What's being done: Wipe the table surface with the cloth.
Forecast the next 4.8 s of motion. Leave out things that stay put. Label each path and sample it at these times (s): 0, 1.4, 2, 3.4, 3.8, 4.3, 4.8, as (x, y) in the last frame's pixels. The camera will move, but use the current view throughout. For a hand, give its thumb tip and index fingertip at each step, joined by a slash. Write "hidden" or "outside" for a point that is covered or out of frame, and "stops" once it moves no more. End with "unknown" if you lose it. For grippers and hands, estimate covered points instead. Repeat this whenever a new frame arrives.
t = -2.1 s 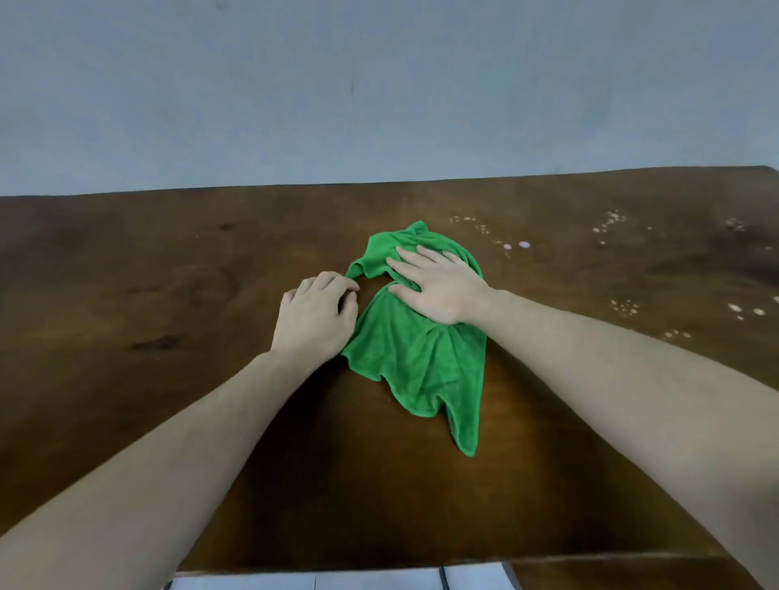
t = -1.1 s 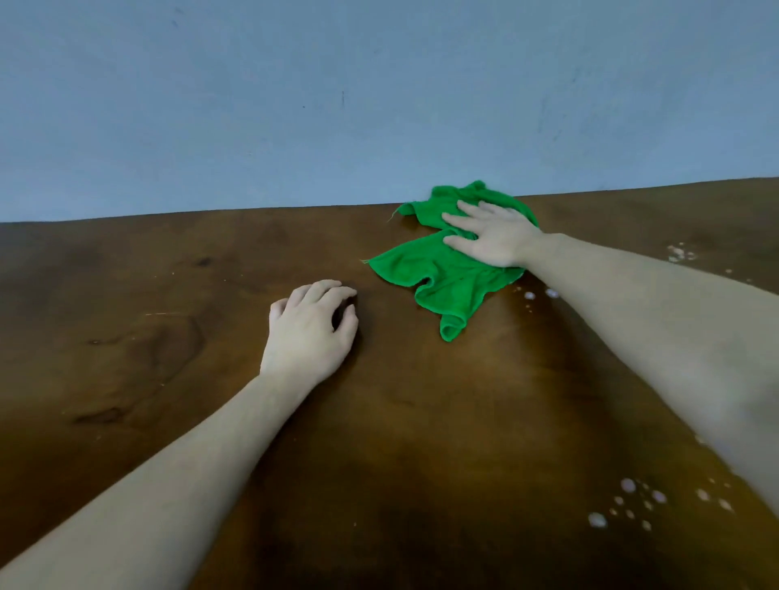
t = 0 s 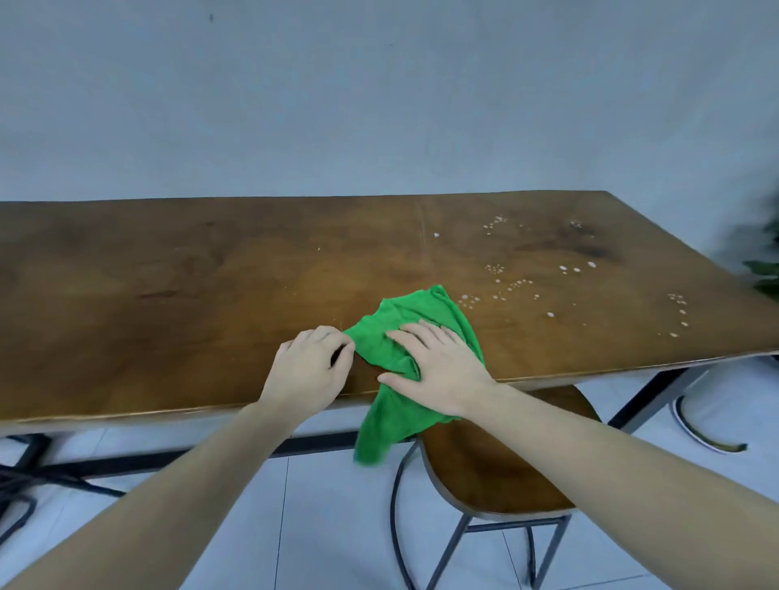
green cloth: (408, 365) (425, 229) (436, 215) (459, 225) (490, 216) (506, 233) (557, 334)
left hand: (347, 344)/(354, 347) (402, 239)/(398, 240) (420, 245)/(421, 239) (447, 234)/(434, 221) (445, 236)/(434, 227) (451, 268)/(444, 254) (478, 336)/(472, 313)
right hand: (382, 376)/(387, 337) (408, 208)/(402, 199) (459, 233)/(449, 225) (441, 209)/(432, 201) (483, 204)/(476, 196) (476, 251)/(463, 238) (534, 358)/(508, 323)

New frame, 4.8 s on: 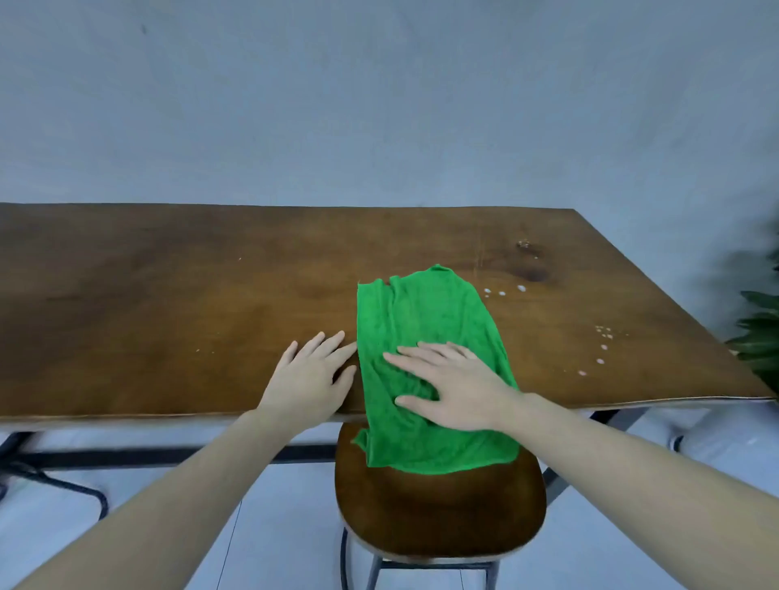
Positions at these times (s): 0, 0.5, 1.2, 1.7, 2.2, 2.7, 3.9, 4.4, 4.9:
green cloth: (432, 365) (452, 389) (499, 363) (488, 273) (483, 245) (515, 238) (633, 361) (602, 311) (540, 251)
left hand: (353, 362)/(358, 335) (355, 367)/(359, 343) (432, 324)/(430, 305) (454, 252)/(449, 244) (454, 243)/(446, 234) (453, 244)/(444, 237) (529, 344)/(521, 320) (537, 273)/(523, 261) (522, 239)/(510, 230)
right hand: (398, 391)/(385, 350) (437, 392)/(427, 355) (458, 322)/(453, 296) (458, 242)/(451, 228) (465, 220)/(455, 211) (495, 238)/(488, 225) (625, 367)/(593, 334) (568, 278)/(550, 260) (520, 222)/(512, 210)

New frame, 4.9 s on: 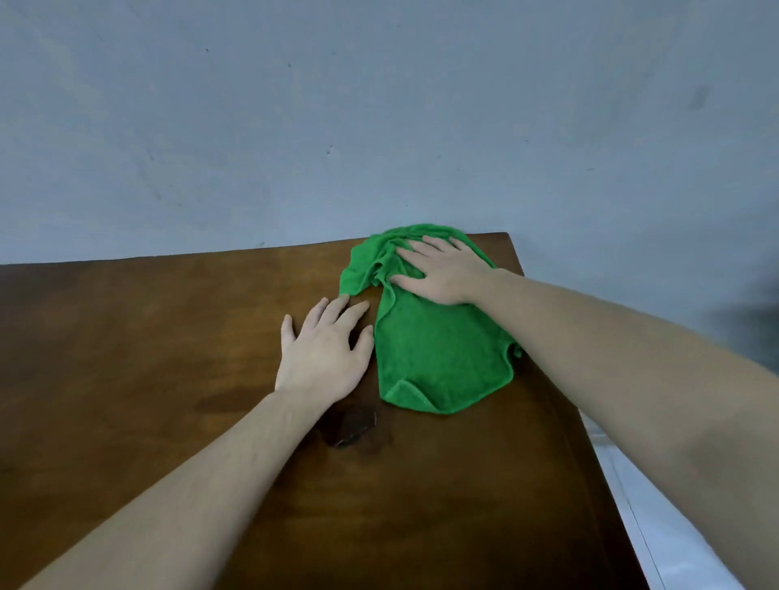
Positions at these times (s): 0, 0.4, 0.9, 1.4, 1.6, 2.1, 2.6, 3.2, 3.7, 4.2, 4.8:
green cloth: (436, 319) (469, 297) (507, 389) (519, 448) (496, 376) (487, 323) (548, 440) outside outside outside outside
left hand: (369, 323)/(366, 298) (368, 320)/(364, 298) (404, 362)/(406, 331) (451, 384)/(455, 358) (450, 357)/(454, 339) (450, 353)/(453, 336) (478, 475)/(482, 431) outside outside outside outside
right hand: (392, 276)/(397, 246) (456, 262)/(454, 239) (487, 388)/(500, 333) (487, 389)/(506, 329) (470, 313)/(497, 267) (491, 268)/(513, 242) (547, 420)/(558, 379) outside outside outside outside

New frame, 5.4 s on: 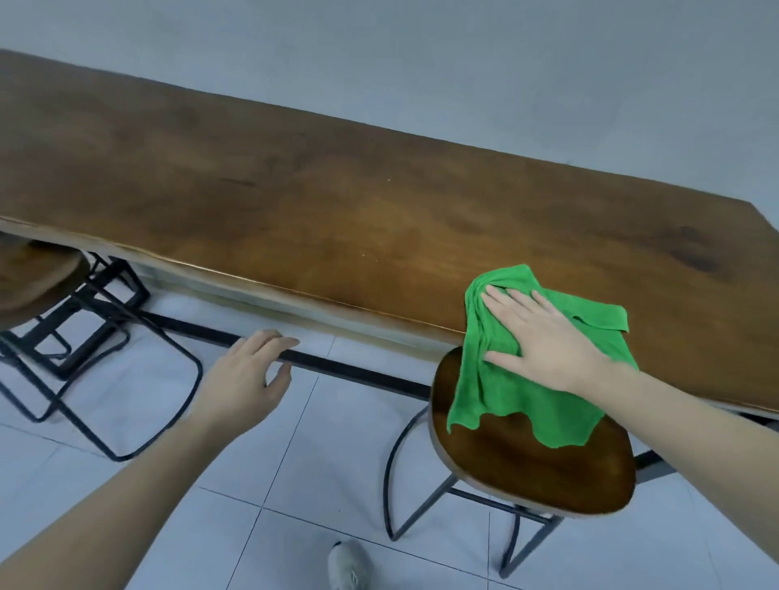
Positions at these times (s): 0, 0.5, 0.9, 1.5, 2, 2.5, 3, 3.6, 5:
green cloth: (536, 355) (303, 285) (219, 266) (89, 242) outside outside outside outside outside
left hand: (285, 366)/(293, 344) (161, 296)/(162, 279) (60, 272)/(61, 250) outside outside outside outside outside outside
right hand: (482, 351)/(484, 288) (233, 286)/(239, 231) (169, 275)/(160, 222) (24, 235)/(53, 188) outside outside outside outside outside

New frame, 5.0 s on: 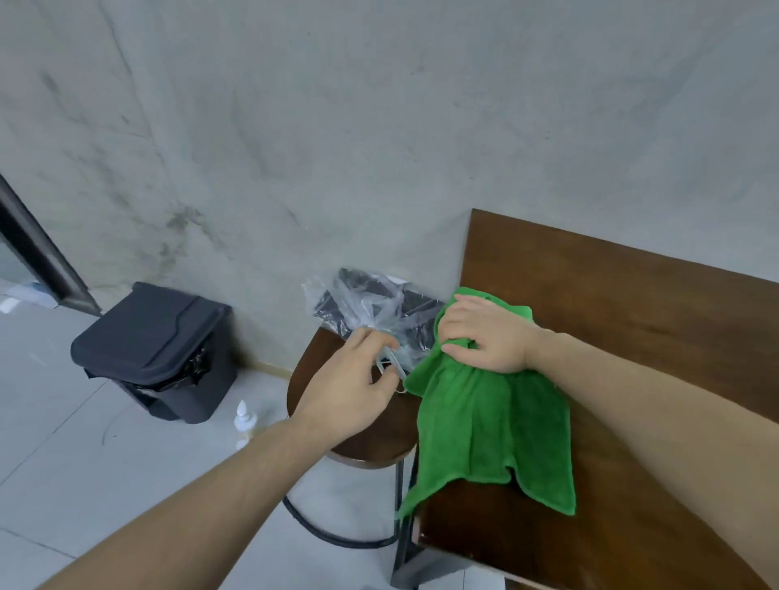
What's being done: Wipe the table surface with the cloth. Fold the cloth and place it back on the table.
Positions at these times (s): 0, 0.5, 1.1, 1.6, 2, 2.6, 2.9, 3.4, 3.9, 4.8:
green cloth: (493, 401) (491, 266) (488, 292) (552, 412) (584, 462) (566, 448) (602, 439) (609, 390) outside (673, 522)
left hand: (394, 369)/(400, 349) (429, 267)/(430, 259) (447, 276)/(451, 265) (503, 375)/(510, 353) (549, 386)/(552, 358) (519, 350)/(513, 351) (569, 316)/(555, 327) (631, 219)/(618, 219) (770, 31)/(765, 39) (591, 406)/(577, 403)
right hand: (442, 343)/(447, 345) (460, 227)/(466, 239) (458, 282)/(444, 289) (541, 416)/(513, 381) (658, 428)/(622, 390) (664, 395)/(661, 402) (723, 348)/(706, 365) (777, 290)/(764, 299) outside outside

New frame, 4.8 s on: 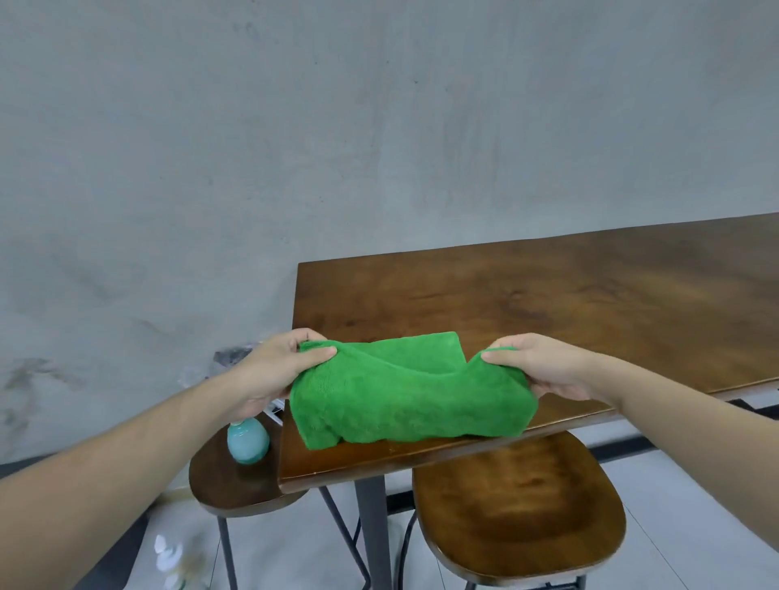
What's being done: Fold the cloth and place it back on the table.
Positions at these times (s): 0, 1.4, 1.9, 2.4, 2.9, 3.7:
green cloth: (408, 392) (400, 363) (384, 359) (397, 319) (409, 269) (345, 282)
left hand: (336, 348)/(336, 352) (362, 301)/(359, 301) (392, 302)/(380, 291) (386, 265)/(388, 259) (367, 233)/(369, 227) (317, 257)/(316, 254)
right hand: (483, 356)/(477, 368) (417, 308)/(426, 306) (402, 312)/(373, 302) (413, 304)/(415, 295) (428, 245)/(437, 229) (357, 253)/(359, 247)

